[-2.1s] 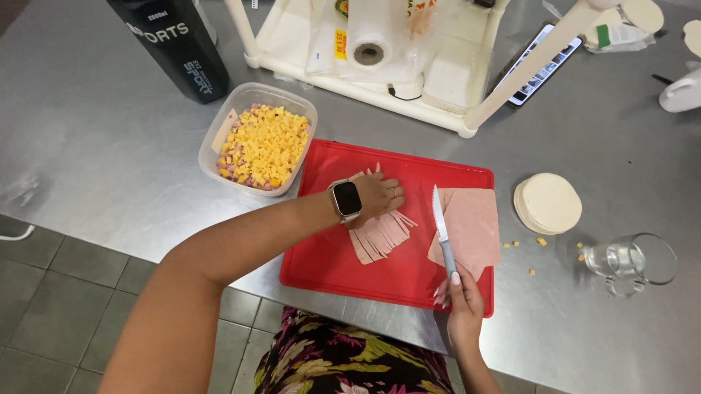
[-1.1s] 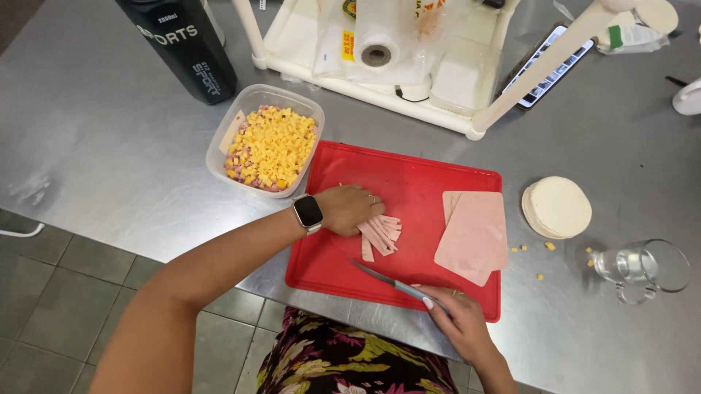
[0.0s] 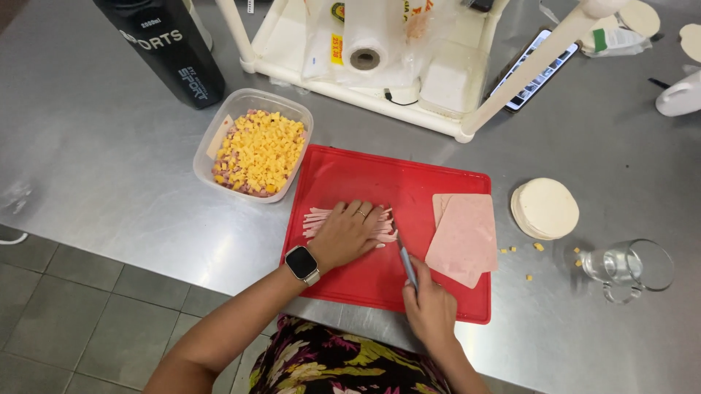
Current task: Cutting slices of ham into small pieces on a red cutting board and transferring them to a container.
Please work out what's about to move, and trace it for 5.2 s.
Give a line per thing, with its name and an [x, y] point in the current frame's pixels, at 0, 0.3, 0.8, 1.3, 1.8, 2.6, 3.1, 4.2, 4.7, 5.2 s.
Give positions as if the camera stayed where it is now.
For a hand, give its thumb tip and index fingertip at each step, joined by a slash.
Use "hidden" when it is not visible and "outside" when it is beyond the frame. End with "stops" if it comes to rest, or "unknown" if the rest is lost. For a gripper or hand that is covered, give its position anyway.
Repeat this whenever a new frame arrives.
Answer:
knife with grey-blue handle: [403, 252] [406, 234] [389, 243] [392, 241] [390, 241] [386, 239] [394, 233] [384, 244] [381, 236] [380, 245]
left hand: [379, 240]/[381, 209] [375, 237]/[378, 211] [378, 235]/[377, 214] [377, 233]/[378, 210] [376, 235]/[376, 211] [374, 235]/[375, 219] [371, 234]/[373, 213] [370, 235]/[372, 224] [370, 238]/[370, 222] [366, 238]/[366, 225]
right hand: [412, 285]/[413, 259] [408, 265]/[415, 239] [395, 273]/[396, 248] [401, 273]/[401, 247] [399, 275]/[395, 245] [397, 271]/[389, 245] [401, 264]/[399, 239] [394, 278]/[389, 253] [391, 267]/[387, 239] [390, 274]/[385, 252]

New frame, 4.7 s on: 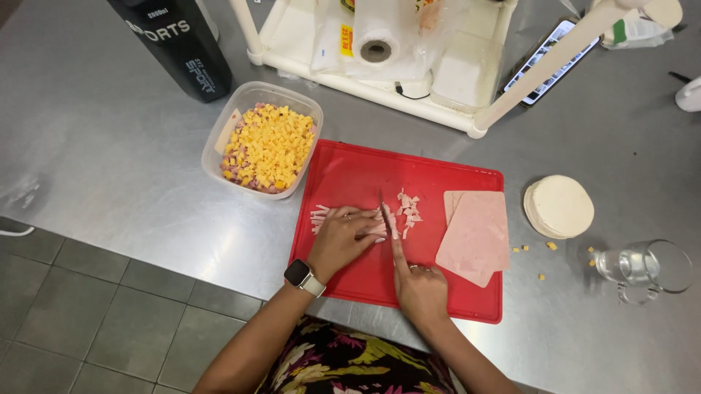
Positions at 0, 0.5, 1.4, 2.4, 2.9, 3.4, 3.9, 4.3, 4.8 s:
knife with grey-blue handle: [390, 234] [390, 243] [392, 234] [389, 236] [380, 238] [371, 247] [393, 233] [377, 235] [385, 217]
left hand: [380, 236]/[380, 219] [376, 237]/[376, 223] [369, 239]/[374, 223] [366, 242]/[369, 224] [364, 240]/[361, 231] [362, 236]/[361, 232] [358, 239]/[368, 224] [356, 244]/[360, 224] [356, 245]/[358, 230]
right hand: [400, 265]/[397, 238] [399, 273]/[395, 250] [400, 267]/[396, 237] [398, 268]/[393, 239] [389, 259]/[386, 230] [385, 290]/[373, 252] [402, 264]/[398, 237] [382, 259]/[377, 238] [393, 240]/[390, 224]

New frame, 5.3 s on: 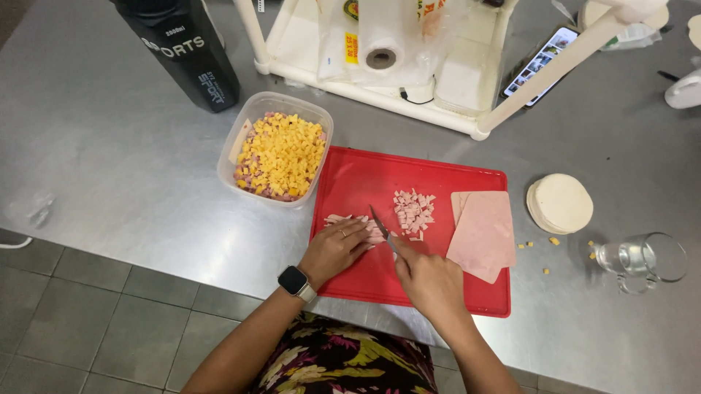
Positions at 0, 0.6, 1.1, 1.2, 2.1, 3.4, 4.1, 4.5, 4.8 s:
left hand: [373, 244]/[373, 232] [370, 240]/[374, 228] [371, 242]/[371, 232] [372, 245]/[374, 230] [364, 244]/[366, 230] [363, 240]/[365, 226] [365, 238]/[366, 213] [362, 232]/[364, 221] [361, 231]/[362, 219]
right hand: [398, 261]/[393, 247] [386, 283]/[386, 255] [392, 270]/[391, 245] [395, 265]/[397, 241] [392, 255]/[381, 236] [398, 265]/[397, 241] [386, 256]/[387, 228] [389, 252]/[384, 235] [391, 249]/[386, 227]

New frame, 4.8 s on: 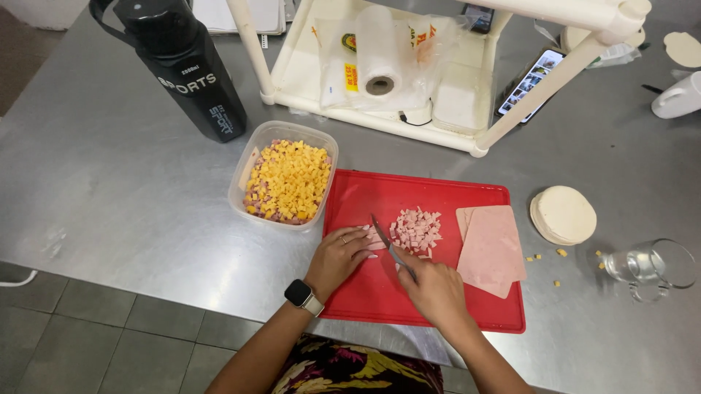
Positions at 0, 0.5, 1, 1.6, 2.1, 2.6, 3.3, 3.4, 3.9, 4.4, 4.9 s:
knife with grey-blue handle: [393, 251] [384, 252] [395, 256] [381, 250] [387, 254] [377, 251] [379, 253] [394, 253] [376, 255] [386, 253] [376, 255]
right hand: [402, 267]/[395, 245] [392, 283]/[389, 254] [401, 286]/[398, 262] [391, 278]/[385, 252] [394, 284]/[392, 257] [386, 279]/[381, 256] [391, 284]/[385, 260] [401, 282]/[398, 258] [386, 283]/[381, 259] [394, 284]/[392, 257] [387, 283]/[381, 260]

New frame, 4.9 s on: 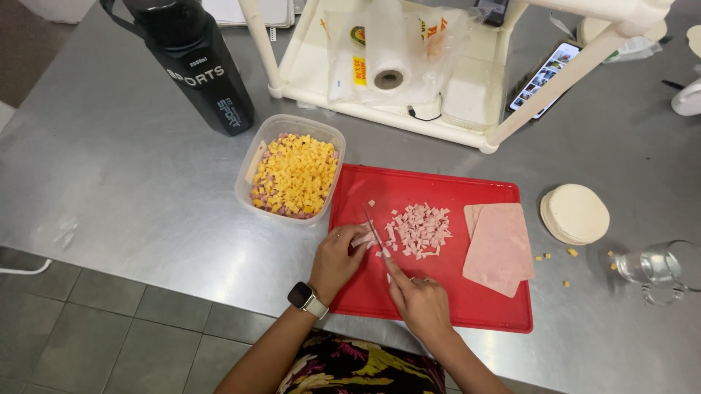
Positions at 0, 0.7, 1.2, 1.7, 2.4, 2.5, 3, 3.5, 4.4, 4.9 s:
knife with grey-blue handle: [382, 251] [383, 258] [379, 252] [378, 257] [376, 250] [376, 250] [378, 261] [378, 250] [369, 258] [381, 255]
right hand: [393, 279]/[387, 256] [394, 289]/[387, 264] [391, 285]/[384, 259] [389, 289]/[382, 262] [388, 276]/[381, 248] [386, 276]/[380, 250] [387, 298]/[383, 268] [390, 280]/[384, 251] [380, 292]/[375, 264] [389, 286]/[386, 255]

